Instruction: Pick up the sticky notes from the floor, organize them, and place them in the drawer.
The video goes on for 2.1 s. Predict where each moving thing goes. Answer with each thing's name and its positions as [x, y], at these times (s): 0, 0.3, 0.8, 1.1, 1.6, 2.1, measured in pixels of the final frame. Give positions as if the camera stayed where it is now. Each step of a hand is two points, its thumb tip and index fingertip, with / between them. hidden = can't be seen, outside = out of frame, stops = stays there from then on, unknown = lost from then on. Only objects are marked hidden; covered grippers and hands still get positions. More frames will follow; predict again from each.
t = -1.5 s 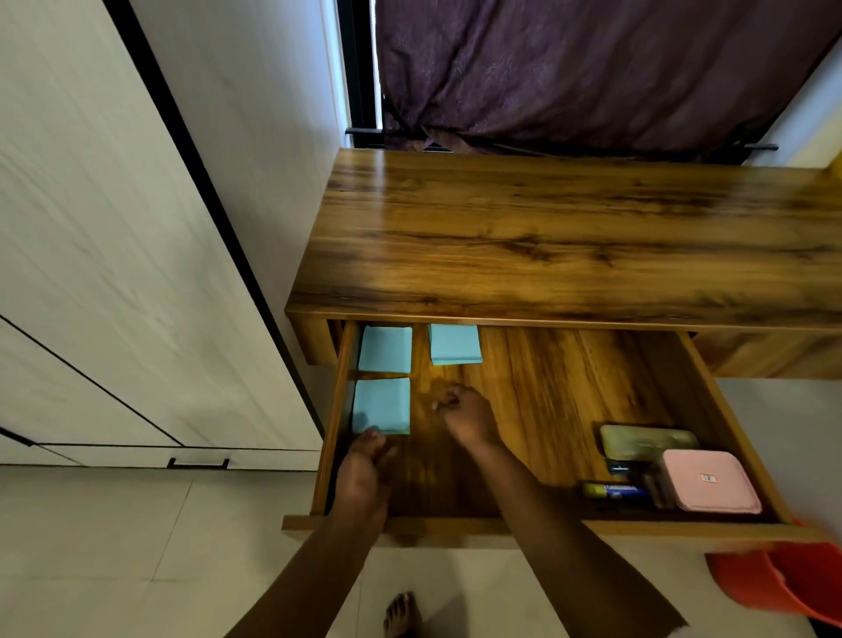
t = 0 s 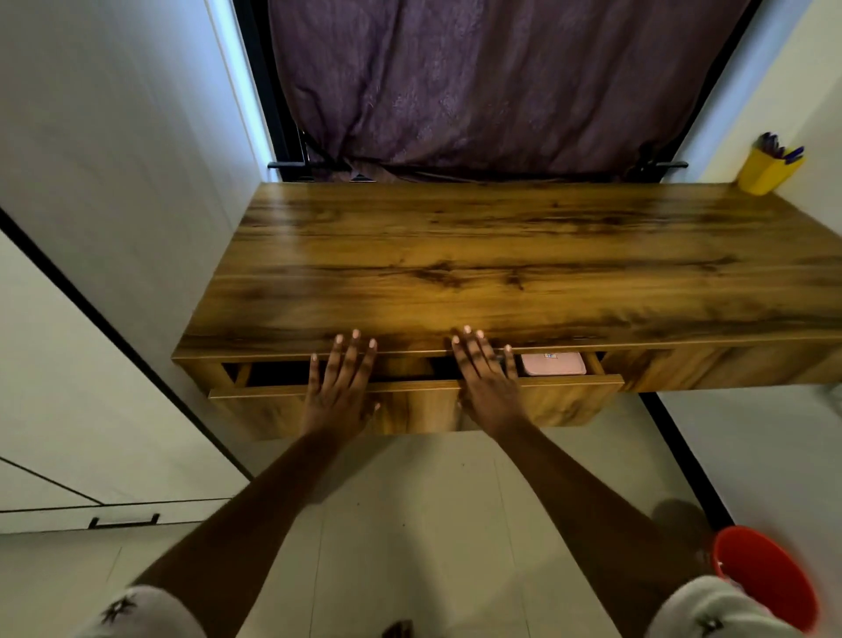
wooden desk drawer: [416, 405] [418, 390] [416, 378] [417, 376] [415, 373] [479, 370]
left hand: [381, 409]/[367, 347] [391, 390]/[380, 321] [391, 376]/[385, 320] [392, 370]/[391, 311] [387, 374]/[388, 322] [463, 369]/[449, 326]
right hand: [461, 401]/[460, 339] [455, 393]/[458, 324] [456, 375]/[451, 319] [453, 373]/[444, 317] [458, 388]/[448, 332] [518, 363]/[540, 325]

